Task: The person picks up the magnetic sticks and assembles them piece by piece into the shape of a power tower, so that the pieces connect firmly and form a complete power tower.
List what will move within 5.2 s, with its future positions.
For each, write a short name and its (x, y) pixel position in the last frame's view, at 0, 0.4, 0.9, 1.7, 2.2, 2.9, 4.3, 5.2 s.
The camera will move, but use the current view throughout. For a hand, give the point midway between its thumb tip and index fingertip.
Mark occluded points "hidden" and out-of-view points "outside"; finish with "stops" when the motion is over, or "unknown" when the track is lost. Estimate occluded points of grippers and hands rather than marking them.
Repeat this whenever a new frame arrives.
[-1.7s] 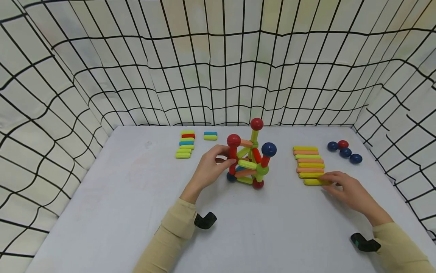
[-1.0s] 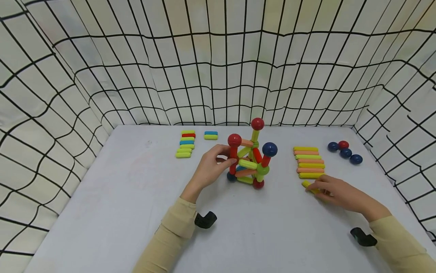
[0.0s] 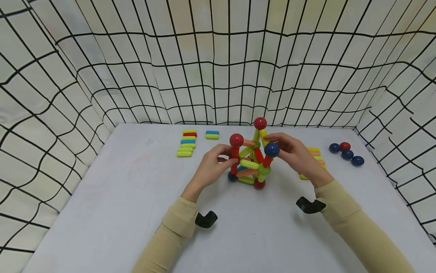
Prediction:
long yellow magnetic stick: (265, 140) (263, 141) (262, 141) (263, 141) (254, 137) (251, 142) (246, 139) (246, 139)
long yellow magnetic stick: (303, 177) (303, 177) (303, 177) (303, 177) (303, 177) (303, 177) (313, 177) (296, 156)
left hand: (227, 155) (227, 155) (227, 155) (227, 155) (240, 170) (228, 156) (224, 153) (226, 153)
right hand: (260, 144) (257, 146) (257, 146) (263, 165) (264, 150) (281, 152) (308, 179) (284, 155)

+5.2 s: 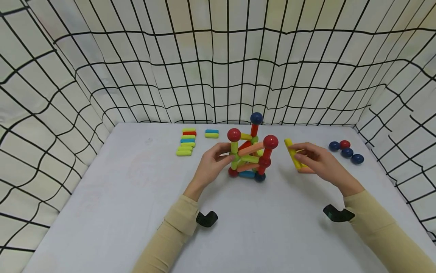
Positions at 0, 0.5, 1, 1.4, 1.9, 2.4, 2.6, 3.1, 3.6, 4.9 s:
long yellow magnetic stick: (294, 154) (262, 131) (260, 136) (260, 137) (260, 137) (261, 138) (263, 139) (259, 152) stops
short lime green magnetic stick: (184, 153) (184, 153) (184, 153) (184, 153) (184, 153) (184, 153) (184, 153) (184, 153) (185, 154) (236, 135)
left hand: (225, 151) (225, 152) (226, 152) (227, 152) (228, 153) (226, 150) (224, 149) (217, 147) (175, 152) (224, 136)
right hand: (283, 154) (258, 138) (255, 141) (257, 139) (253, 141) (251, 139) (252, 144) (254, 154) stops

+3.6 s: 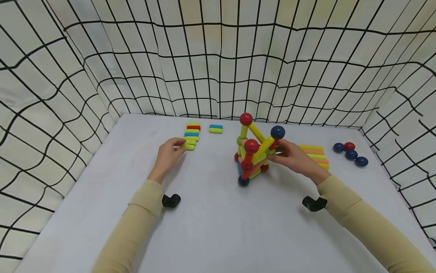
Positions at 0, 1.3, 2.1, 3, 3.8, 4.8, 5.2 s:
long yellow magnetic stick: (258, 133) (257, 134) (257, 134) (270, 132) (267, 141) stops
long yellow magnetic stick: (263, 149) (261, 150) (261, 150) (249, 139) (246, 146) stops
short lime green magnetic stick: (188, 147) (240, 131) (247, 133) (258, 119) (263, 120) stops
short lime green magnetic stick: (190, 143) (190, 143) (190, 143) (190, 143) (190, 143) (209, 146) (235, 131)
left hand: (178, 145) (228, 131) (236, 145) (229, 136) (183, 136) (200, 147) (224, 130)
right hand: (258, 151) (257, 152) (257, 152) (253, 160) (272, 135) (265, 141) (265, 141)

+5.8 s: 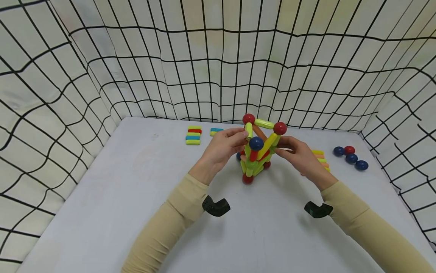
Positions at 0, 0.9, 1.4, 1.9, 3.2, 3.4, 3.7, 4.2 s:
long yellow magnetic stick: (268, 145) (268, 145) (268, 145) (256, 142) hidden hidden hidden hidden
long yellow magnetic stick: (248, 149) (248, 149) (253, 141) (258, 132) (262, 129) stops
short lime green magnetic stick: (264, 124) (264, 124) (265, 124) (273, 128) (270, 135) stops
short lime green magnetic stick: (249, 130) (252, 130) (253, 129) (260, 121) (268, 123) stops
short lime green magnetic stick: (193, 142) (193, 142) (193, 142) (193, 142) (195, 143) (196, 145) (201, 149) (226, 140)
left hand: (238, 132) (236, 138) (246, 154) (234, 136) (184, 144) (187, 146) (192, 149) (219, 141)

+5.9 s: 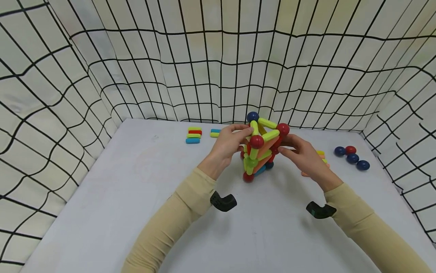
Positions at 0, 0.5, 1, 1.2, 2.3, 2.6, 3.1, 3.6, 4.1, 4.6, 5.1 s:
short lime green magnetic stick: (270, 136) (270, 136) (270, 136) (270, 135) (262, 133) (260, 133) (259, 131) (256, 134) stops
short lime green magnetic stick: (268, 124) (268, 124) (267, 123) (268, 123) (270, 124) (272, 126) (273, 127) (272, 135) stops
short lime green magnetic stick: (255, 127) (255, 127) (254, 128) (255, 128) (254, 122) (257, 120) (260, 120) (262, 123) stops
short blue magnetic stick: (193, 140) (193, 140) (193, 140) (193, 140) (193, 140) (193, 140) (193, 140) (193, 140) (194, 142) (216, 131) (246, 109)
left hand: (242, 128) (246, 127) (249, 134) (249, 135) (237, 129) (234, 126) (226, 123) (187, 134) (186, 142) (208, 131) (235, 111)
right hand: (269, 142) (269, 142) (269, 142) (269, 142) (266, 147) (263, 150) (263, 152) (258, 160) (273, 139) (271, 126) (272, 125)

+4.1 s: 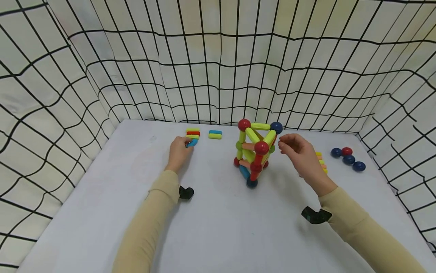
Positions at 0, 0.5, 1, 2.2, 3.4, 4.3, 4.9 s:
short lime green magnetic stick: (270, 137) (270, 137) (270, 137) (271, 138) (269, 140) (262, 144) (263, 144)
short blue magnetic stick: (193, 143) (215, 132) (245, 110) (248, 111) stops
short lime green magnetic stick: (193, 136) (193, 136) (193, 136) (193, 136) (199, 140) (222, 129) (250, 135)
left hand: (184, 144) (206, 132) (233, 113) (209, 118) (191, 142) (215, 132) (240, 137)
right hand: (271, 140) (269, 127) (269, 127) (270, 128) (270, 129) (267, 138) (267, 138)

